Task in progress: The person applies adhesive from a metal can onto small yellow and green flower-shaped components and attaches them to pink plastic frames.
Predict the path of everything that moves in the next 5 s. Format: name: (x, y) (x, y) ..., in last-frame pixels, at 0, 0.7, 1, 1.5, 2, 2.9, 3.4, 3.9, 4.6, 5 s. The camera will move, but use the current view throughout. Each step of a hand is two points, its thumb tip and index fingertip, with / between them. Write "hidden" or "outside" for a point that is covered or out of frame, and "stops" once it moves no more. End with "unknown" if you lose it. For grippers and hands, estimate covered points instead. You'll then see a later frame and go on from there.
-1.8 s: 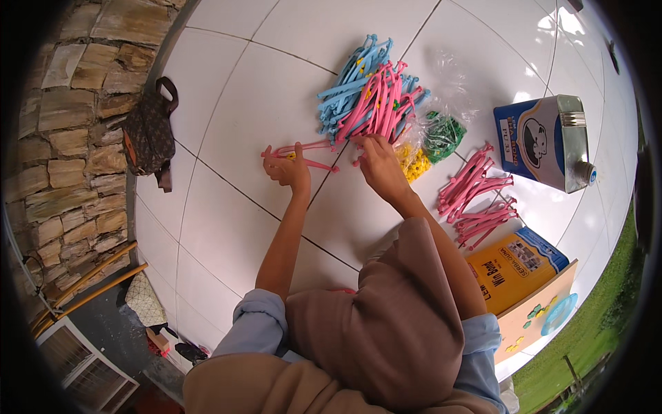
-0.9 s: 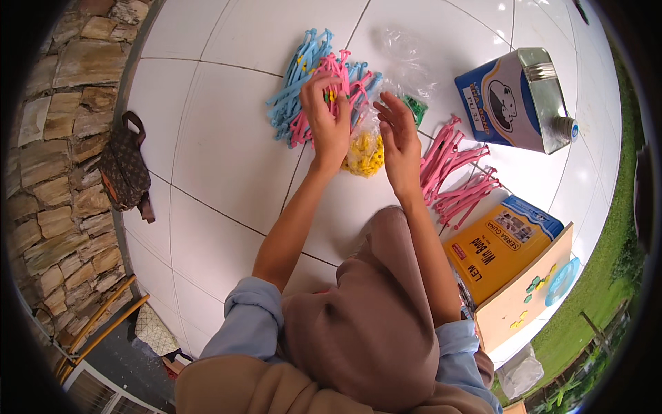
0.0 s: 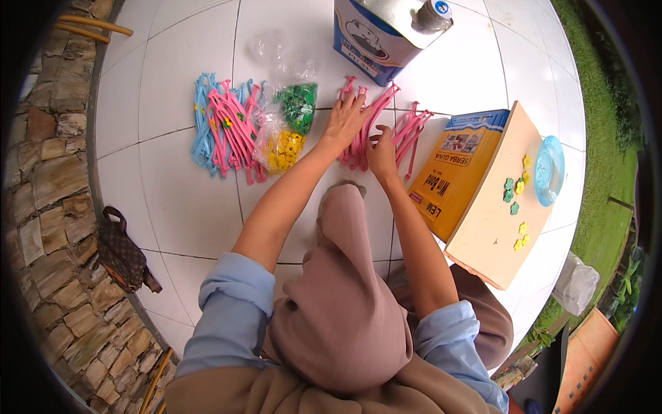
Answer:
pink plastic strap: (364, 124) (385, 107) (475, 116) (579, 272) (525, 273) (531, 239) (528, 265) (528, 249) (517, 230) (513, 214)
pink plastic strap: (359, 129) (384, 113) (469, 130) (475, 245) (465, 315) (472, 287) (471, 300) (469, 312) (448, 283) hidden
left hand: (359, 116)/(369, 107) (364, 94)/(360, 78) (385, 61)/(358, 42) (557, 243)/(532, 219) (528, 270)/(521, 271) (544, 237)/(535, 237) (517, 260)/(519, 246) (536, 262)/(521, 269) (529, 228)/(511, 242) (521, 215)/(502, 227)
right hand: (373, 138)/(383, 120) (399, 130)/(425, 101) (500, 183)/(561, 121) (596, 299)/(622, 271) (593, 278)/(611, 256) (553, 335)/(603, 263) (594, 270)/(611, 237) (583, 248)/(601, 215) (504, 209)/(516, 195) (503, 197)/(518, 184)

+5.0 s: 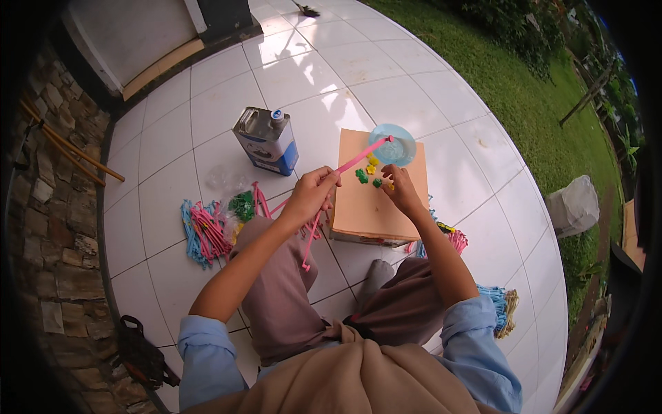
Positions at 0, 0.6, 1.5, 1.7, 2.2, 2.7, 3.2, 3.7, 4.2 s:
pink plastic strap: (333, 176) (326, 176) (357, 150) (357, 152) (357, 149) (360, 151) (310, 133) (308, 200) hidden
pink plastic strap: hidden hidden hidden hidden hidden hidden (319, 180) (329, 177) (340, 158)
green plastic flower: (378, 183) (357, 177) (355, 154) (354, 154) (357, 154) (354, 152) (299, 128) hidden hidden
left hand: (337, 173)/(337, 187) (350, 176)/(335, 177) (345, 161)/(352, 173) (348, 162)/(355, 171) (350, 164)/(357, 171) (345, 162)/(350, 169) (290, 133)/(284, 126) (314, 178)/(317, 168) (317, 163)/(310, 160)
right hand: (384, 188)/(384, 172) (353, 188)/(356, 159) (360, 151)/(384, 134) (360, 152)/(384, 134) (356, 153)/(382, 136) (363, 148)/(384, 132) (310, 199)/(321, 171) (359, 196)/(359, 154) (382, 154)/(399, 120)

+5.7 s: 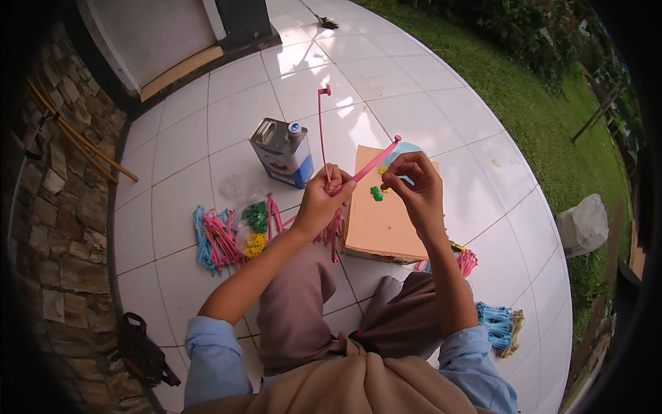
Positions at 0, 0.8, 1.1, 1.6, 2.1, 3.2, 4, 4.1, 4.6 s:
pink plastic strap: (334, 233) (267, 225) (269, 225) (278, 227) hidden hidden hidden hidden (335, 226)
pink plastic strap: (336, 181) (275, 179) (270, 196) (272, 217) (269, 191) (378, 183) (381, 183) (369, 169) (352, 160)
yellow plastic flower: (386, 187) (306, 219) (292, 224) (300, 227) (298, 190) hidden (367, 199) (360, 191) (362, 187)
left hand: (354, 183)/(334, 190) (272, 187)/(261, 195) (271, 211)/(264, 214) (272, 228)/(269, 232) (272, 205)/(264, 210) (358, 197)/(335, 199) (367, 203)/(335, 192) (363, 197)/(331, 187) (360, 191)/(337, 183)
right hand: (385, 175)/(393, 165) (318, 224)/(323, 217) (296, 224)/(300, 225) (301, 230)/(303, 223) (298, 192)/(310, 185) (383, 208)/(400, 169) (398, 190)/(391, 184) (429, 175)/(424, 172) (386, 189)/(386, 180)

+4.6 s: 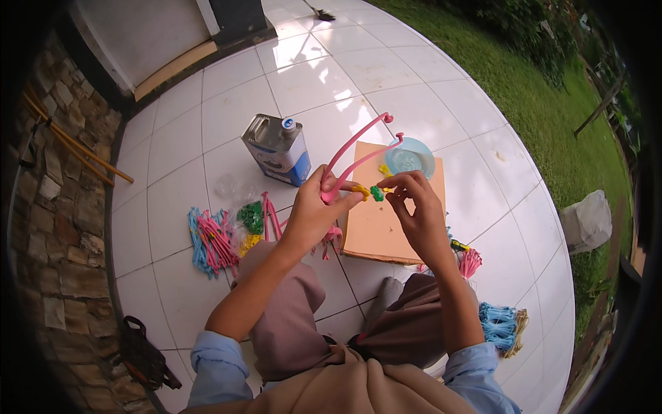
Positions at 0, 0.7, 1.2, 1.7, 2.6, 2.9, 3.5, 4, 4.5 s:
pink plastic strap: (331, 234) hidden hidden hidden hidden hidden hidden hidden (307, 221)
pink plastic strap: (350, 160) (351, 160) (369, 172) (377, 172) (360, 165) (377, 173) (380, 167) (369, 164) (315, 160)
yellow plastic flower: (361, 190) (383, 183) (376, 185) (376, 188) (363, 181) (376, 188) (372, 182) (367, 180) (314, 168)
left hand: (359, 195)/(333, 187) (351, 182)/(336, 189) (363, 196)/(349, 196) (363, 199)/(351, 196) (354, 190)/(342, 196) (365, 199)/(353, 197) (368, 194)/(355, 197) (359, 192)/(345, 197) (304, 186)/(291, 169)
right hand: (388, 193)/(387, 183) (385, 189)/(403, 168) (379, 186)/(406, 164) (376, 190)/(404, 170) (385, 176)/(406, 158) (368, 184)/(400, 160) (375, 174)/(405, 142) (364, 178)/(393, 140) (371, 143)/(375, 129)

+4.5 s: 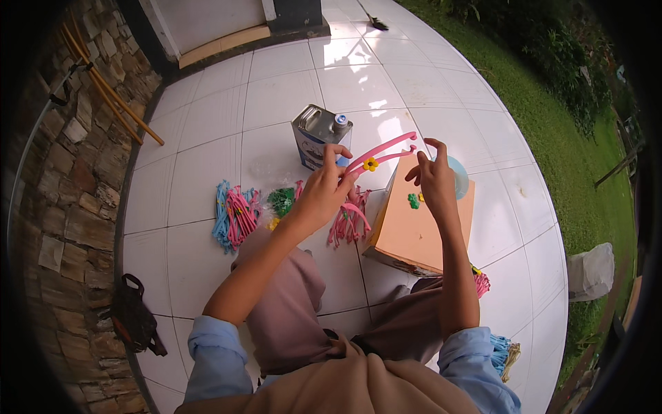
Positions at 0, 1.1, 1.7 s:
pink plastic strap: (355, 211) (237, 197) hidden
pink plastic strap: (372, 156) (240, 193) hidden
yellow plastic flower: (370, 164) (242, 195) hidden
left hand: (358, 178)/(348, 160) (254, 199)/(254, 196) (338, 219)/(338, 209)
right hand: (423, 153)/(427, 140) (277, 199)/(279, 195) (338, 211)/(344, 217)

